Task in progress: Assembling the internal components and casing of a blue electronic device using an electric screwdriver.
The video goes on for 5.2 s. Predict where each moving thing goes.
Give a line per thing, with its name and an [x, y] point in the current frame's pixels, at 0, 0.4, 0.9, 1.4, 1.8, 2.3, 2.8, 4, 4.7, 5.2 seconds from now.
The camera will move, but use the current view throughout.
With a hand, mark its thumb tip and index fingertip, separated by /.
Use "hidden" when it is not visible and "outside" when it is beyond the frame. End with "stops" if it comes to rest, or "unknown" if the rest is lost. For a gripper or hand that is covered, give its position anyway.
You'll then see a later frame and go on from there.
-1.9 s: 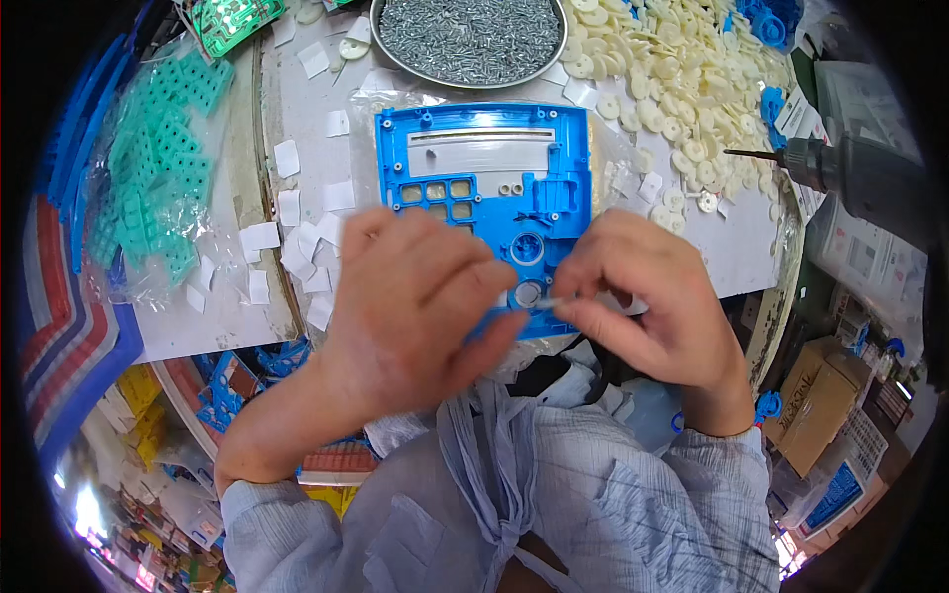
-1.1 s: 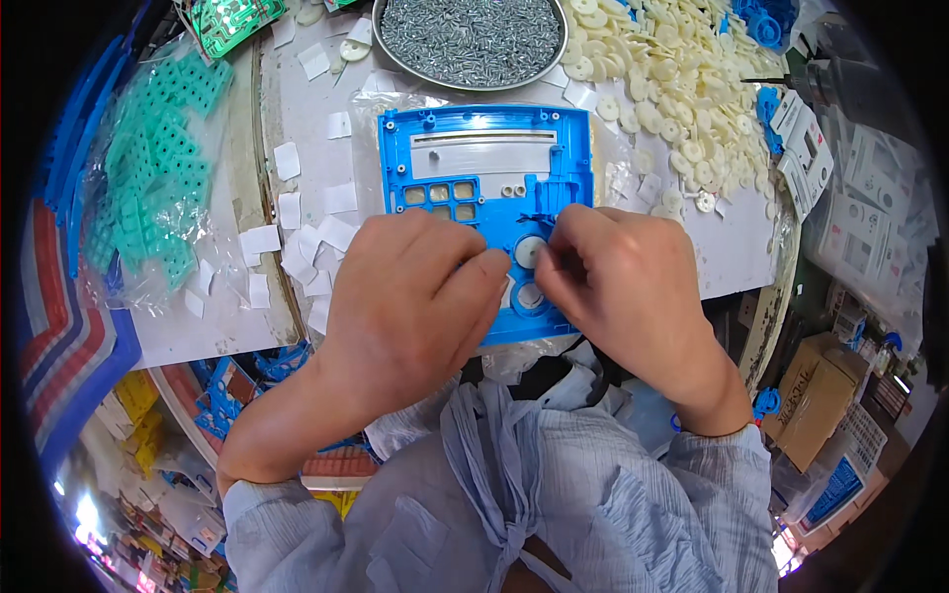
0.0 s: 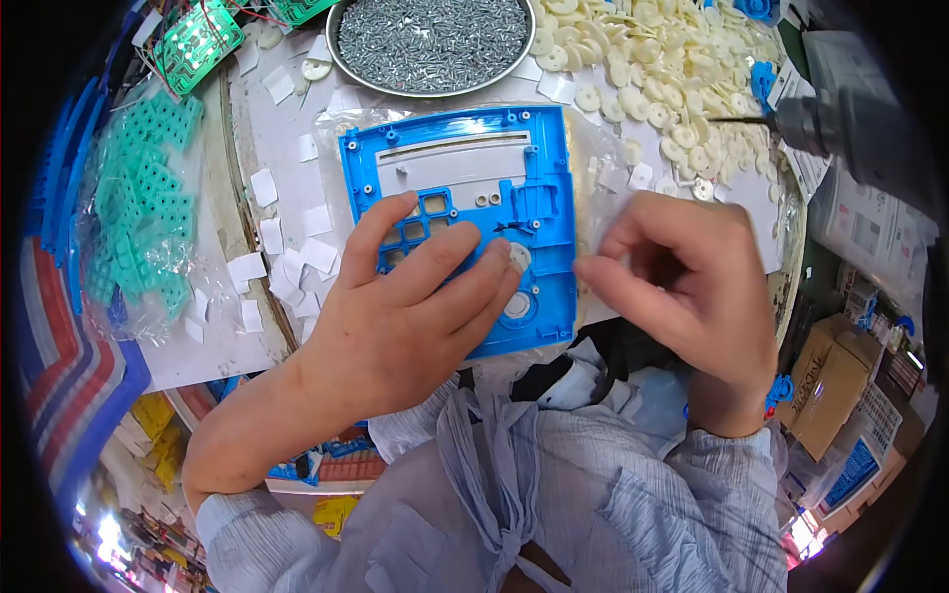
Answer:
gray electric screwdriver: [867, 136] [867, 136] hidden hidden hidden hidden [816, 447] [792, 544] [828, 493] [852, 190]
left hand: [462, 317]/[505, 273] [468, 314]/[511, 270] [449, 307]/[511, 276] [450, 309]/[507, 276] [460, 302]/[506, 272] [464, 302]/[502, 275] [482, 299]/[499, 284] [432, 323]/[453, 299] [433, 318]/[446, 295] [446, 331]/[467, 299]
right hand: [594, 269]/[624, 274] [801, 224]/[811, 223] unknown

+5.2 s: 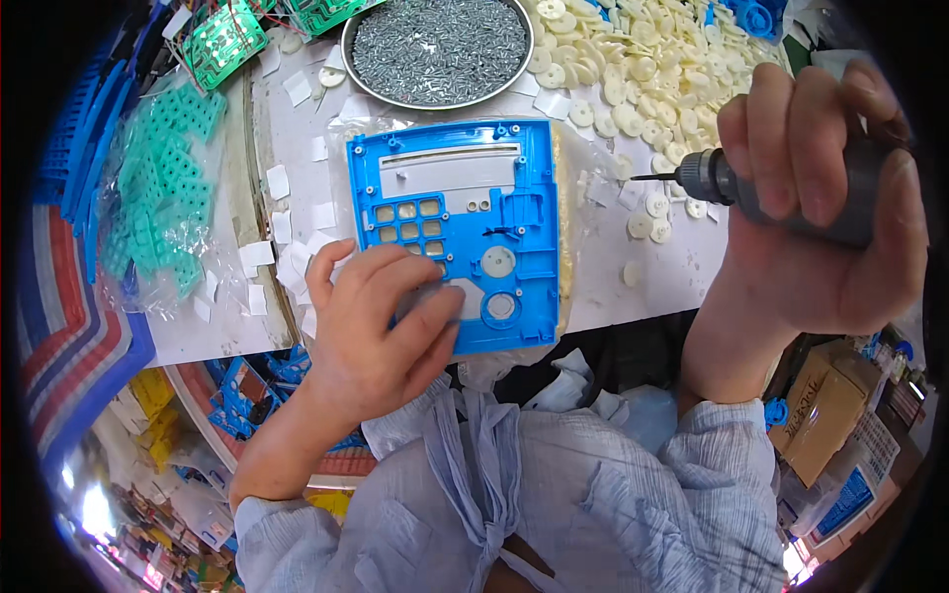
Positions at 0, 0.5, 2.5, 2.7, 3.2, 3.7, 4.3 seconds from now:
gray electric screwdriver: [816, 190] [789, 152] hidden hidden hidden hidden hidden
brown-backed circuit board with wires: [221, 44] [221, 44] [221, 44] [221, 44] [211, 33] [106, 102] [315, 151]
left hand: [436, 327]/[456, 297] [453, 332]/[486, 282] [426, 305]/[421, 273] [328, 242]/[310, 201] [184, 65]/[177, 81] unknown
right hand: [903, 204]/[851, 68] [868, 176]/[813, 56] unknown

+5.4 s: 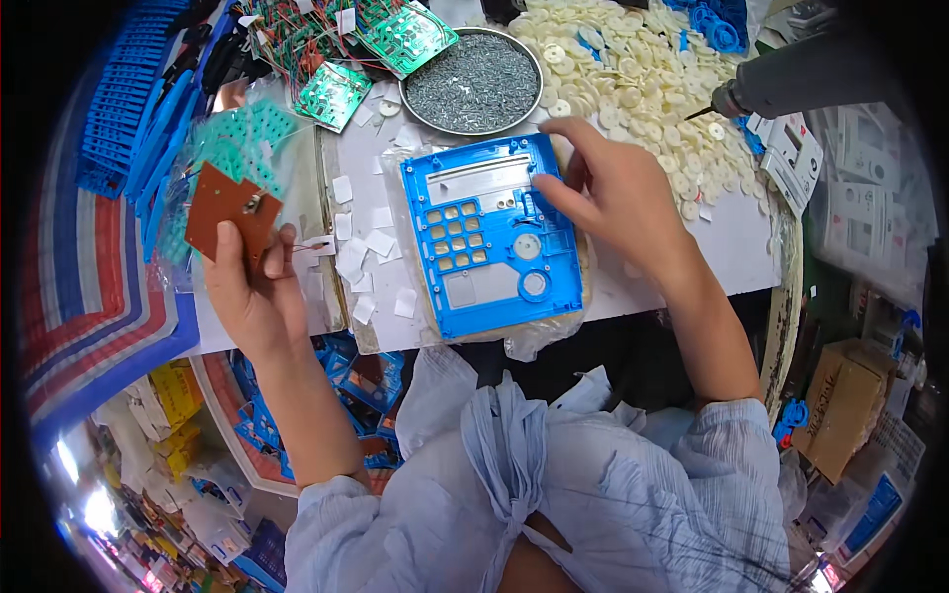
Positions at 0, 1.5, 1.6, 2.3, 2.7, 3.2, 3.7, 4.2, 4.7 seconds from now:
blue plastic device casing: [494, 236] [313, 328] [311, 330] [310, 329] [371, 284] [460, 253] [460, 249] [496, 225] [498, 232]
small white plastic disc: [526, 246] hidden hidden hidden hidden [496, 275] [491, 266] [528, 237] [526, 247]
brown-backed circuit board with wires: [233, 218] hidden hidden hidden [282, 226] [375, 210] [365, 210] [295, 250] [273, 271]
left hand: [220, 230]/[233, 202] [268, 253]/[347, 212] [271, 253]/[347, 212] [276, 247]/[339, 208] [275, 240]/[297, 203] [378, 214]/[380, 187] [377, 208]/[385, 187] [300, 255]/[302, 233] [271, 287]/[266, 251]
right hand: [544, 185]/[550, 147] [388, 417]/[358, 308] [388, 416]/[354, 311] [381, 400]/[341, 329] [446, 341]/[412, 264] [526, 250]/[513, 186] [534, 242]/[532, 178] [571, 210]/[555, 179] [574, 224]/[563, 209]

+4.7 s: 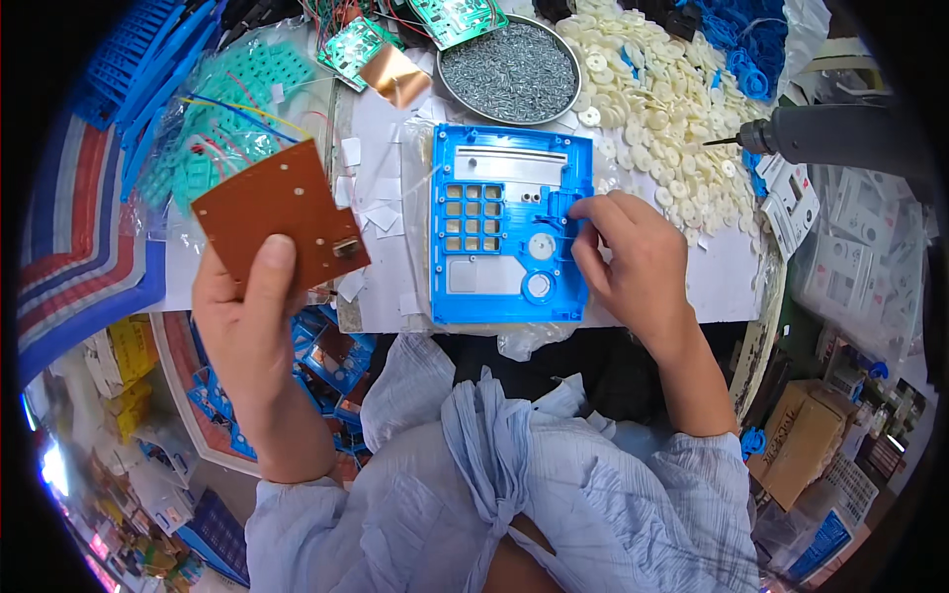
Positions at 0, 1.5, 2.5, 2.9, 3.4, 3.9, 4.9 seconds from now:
brown-backed circuit board with wires: [280, 224] [394, 230] [393, 237] [430, 259] [559, 374] [525, 239] [596, 323]
left hand: [265, 244]/[264, 203] [382, 243]/[393, 217] [382, 257]/[397, 186] [408, 271]/[434, 228] [535, 395]/[544, 364] [494, 367]/[510, 328] [313, 172]/[286, 162]
right hand: [585, 230]/[580, 215] [511, 280]/[506, 250] [504, 262]/[503, 251] [614, 331]/[619, 324] [572, 389]/[566, 339] [533, 246]/[512, 181] [609, 332]/[593, 283]

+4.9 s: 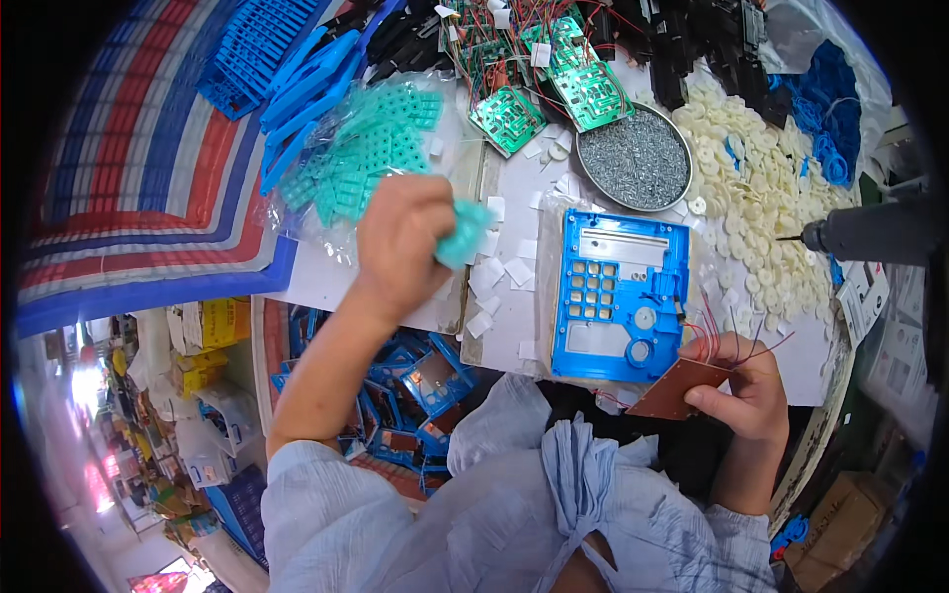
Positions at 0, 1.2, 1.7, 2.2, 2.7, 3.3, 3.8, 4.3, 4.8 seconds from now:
brown-backed circuit board with wires: [679, 390] [721, 404] [717, 400] [700, 403] [665, 356] [618, 296] [614, 291] stops
teal rubber keypad: [463, 233] [588, 299] [586, 292] [587, 286] [592, 288] [575, 280] [575, 280] hidden hidden
left hand: [463, 223]/[449, 214] [571, 296]/[566, 277] [576, 282]/[582, 250] [563, 398]/[605, 308] [556, 395]/[609, 313] [545, 361]/[564, 323] [551, 355]/[562, 325] [533, 343]/[552, 327] [519, 326]/[539, 316]
right hand: [688, 399]/[682, 355] [731, 418]/[731, 371] [725, 415]/[727, 364] [709, 414]/[704, 363] [677, 365]/[665, 301] [625, 304]/[612, 247] [622, 293]/[607, 239] [613, 286]/[603, 234] [611, 293]/[595, 243]

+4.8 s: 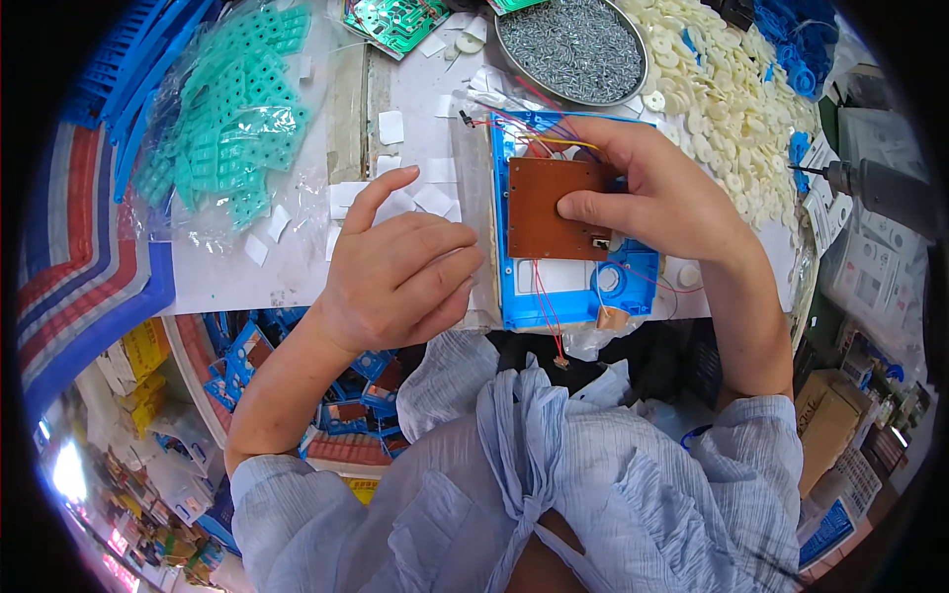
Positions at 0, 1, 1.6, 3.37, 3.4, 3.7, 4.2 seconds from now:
gray electric screwdriver: [894, 196] [894, 196] [894, 196] [894, 278] [903, 305] [904, 344] [924, 326]
left hand: [448, 274]/[474, 257] [499, 306]/[534, 241] [513, 262]/[541, 220] [605, 209]/[619, 202] [601, 230]/[614, 221] [595, 267]/[602, 251] [635, 246]/[645, 229]
right hand: [564, 213]/[533, 151] [555, 311]/[553, 226] [626, 321]/[638, 297] unknown

